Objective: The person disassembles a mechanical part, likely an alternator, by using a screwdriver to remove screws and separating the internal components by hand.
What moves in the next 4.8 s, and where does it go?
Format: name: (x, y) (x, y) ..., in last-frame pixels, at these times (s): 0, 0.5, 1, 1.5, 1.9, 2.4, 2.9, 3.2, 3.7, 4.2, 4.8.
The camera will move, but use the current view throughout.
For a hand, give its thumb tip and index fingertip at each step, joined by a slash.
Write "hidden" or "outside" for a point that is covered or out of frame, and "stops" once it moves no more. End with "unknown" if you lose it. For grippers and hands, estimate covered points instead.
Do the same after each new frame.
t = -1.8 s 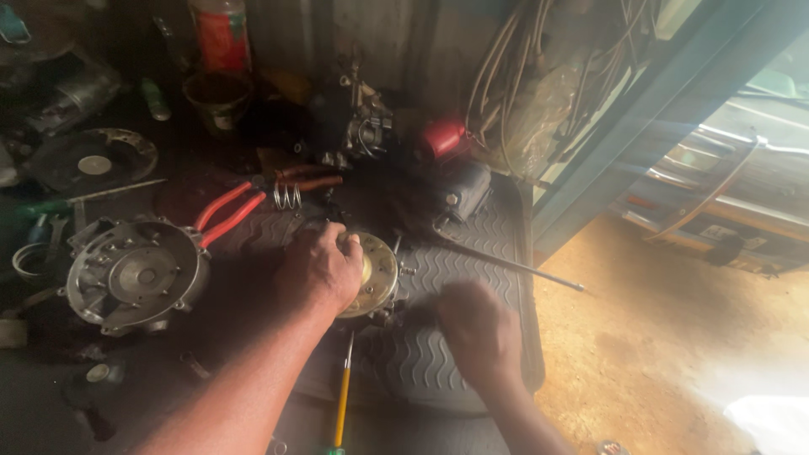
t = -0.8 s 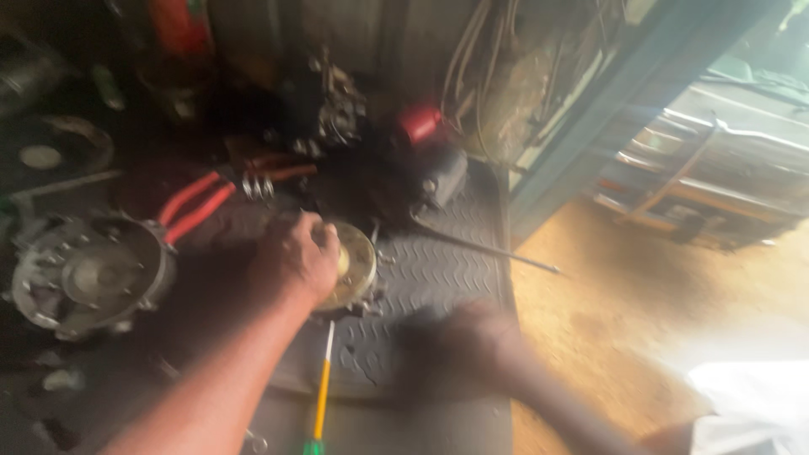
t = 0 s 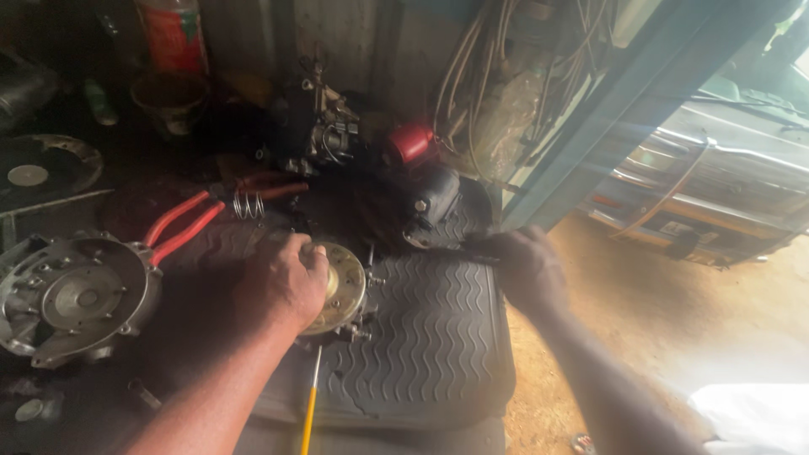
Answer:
alternator with brass-colored fan disc: (330, 289) (329, 294) (330, 294) (328, 290) (328, 289) (321, 289) (314, 300) (302, 297) (305, 296) stops
green and yellow screwdriver: (308, 423) (308, 423) (308, 423) (308, 423) (311, 419) (444, 415) outside (419, 442) (400, 402) (388, 422) (396, 415)
long metal T-handle wrench: (487, 254) (478, 240) (468, 238) stops
dark cleaning rag: (483, 246) (483, 238) (545, 280) (387, 299) stops
left hand: (319, 249)/(306, 241) (319, 248)/(303, 238) (323, 250)/(306, 240) (324, 251)/(304, 240) (329, 252)/(304, 237) (324, 253)/(305, 232) (323, 259)/(326, 247) (314, 253)/(325, 246) (316, 255)/(326, 246) (315, 251)/(322, 244) (317, 249)/(322, 241)
right hand: (501, 262)/(481, 252) (493, 239)/(479, 232) (538, 282)/(538, 281) (371, 399)/(362, 382) outside (414, 391)/(405, 390) (402, 412)/(405, 400) (376, 382)/(386, 367) (349, 351)/(357, 345) (333, 361)/(339, 351) (342, 361)/(346, 352)

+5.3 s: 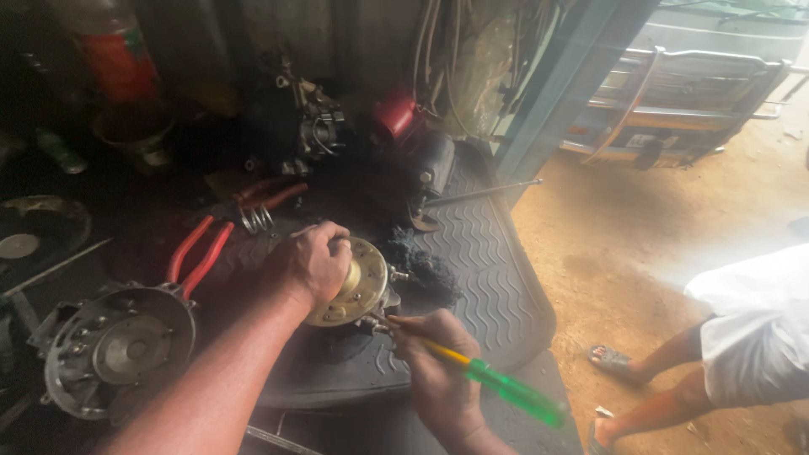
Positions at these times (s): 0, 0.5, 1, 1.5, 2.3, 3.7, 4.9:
alternator with brass-colored fan disc: (349, 282) (347, 284) (351, 279) (350, 277) (349, 287) (363, 308) (365, 303)
green and yellow screwdriver: (473, 367) (471, 384) (462, 377) (464, 383) (513, 364) (523, 349) (512, 384)
left hand: (342, 243)/(342, 233) (343, 240)/(341, 231) (341, 240)/(340, 233) (345, 239)/(342, 229) (350, 246)/(351, 237) (348, 263)/(334, 248) (354, 259)/(338, 247)
right hand: (397, 334)/(396, 330) (406, 341)/(405, 328) (402, 329)/(407, 324) (403, 337)/(406, 328) (452, 328)/(450, 319) (451, 341)/(448, 331) (433, 349)/(437, 339)

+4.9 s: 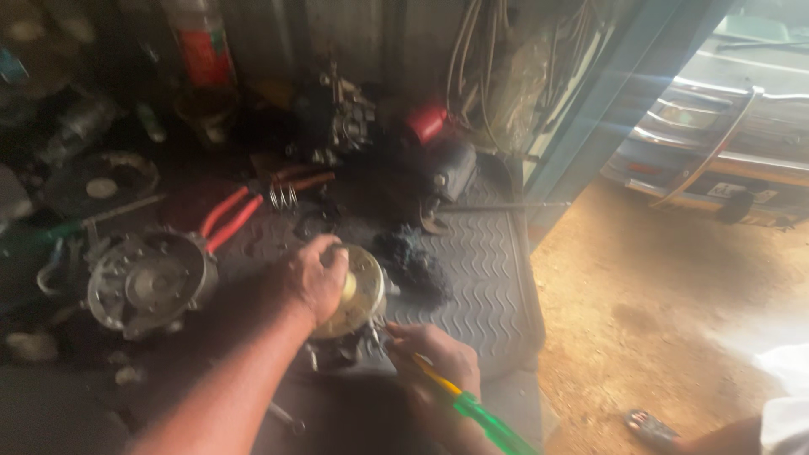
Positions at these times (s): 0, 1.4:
green and yellow screwdriver: (460, 398) (485, 314)
right hand: (390, 346)/(396, 337) (408, 310)/(413, 308)

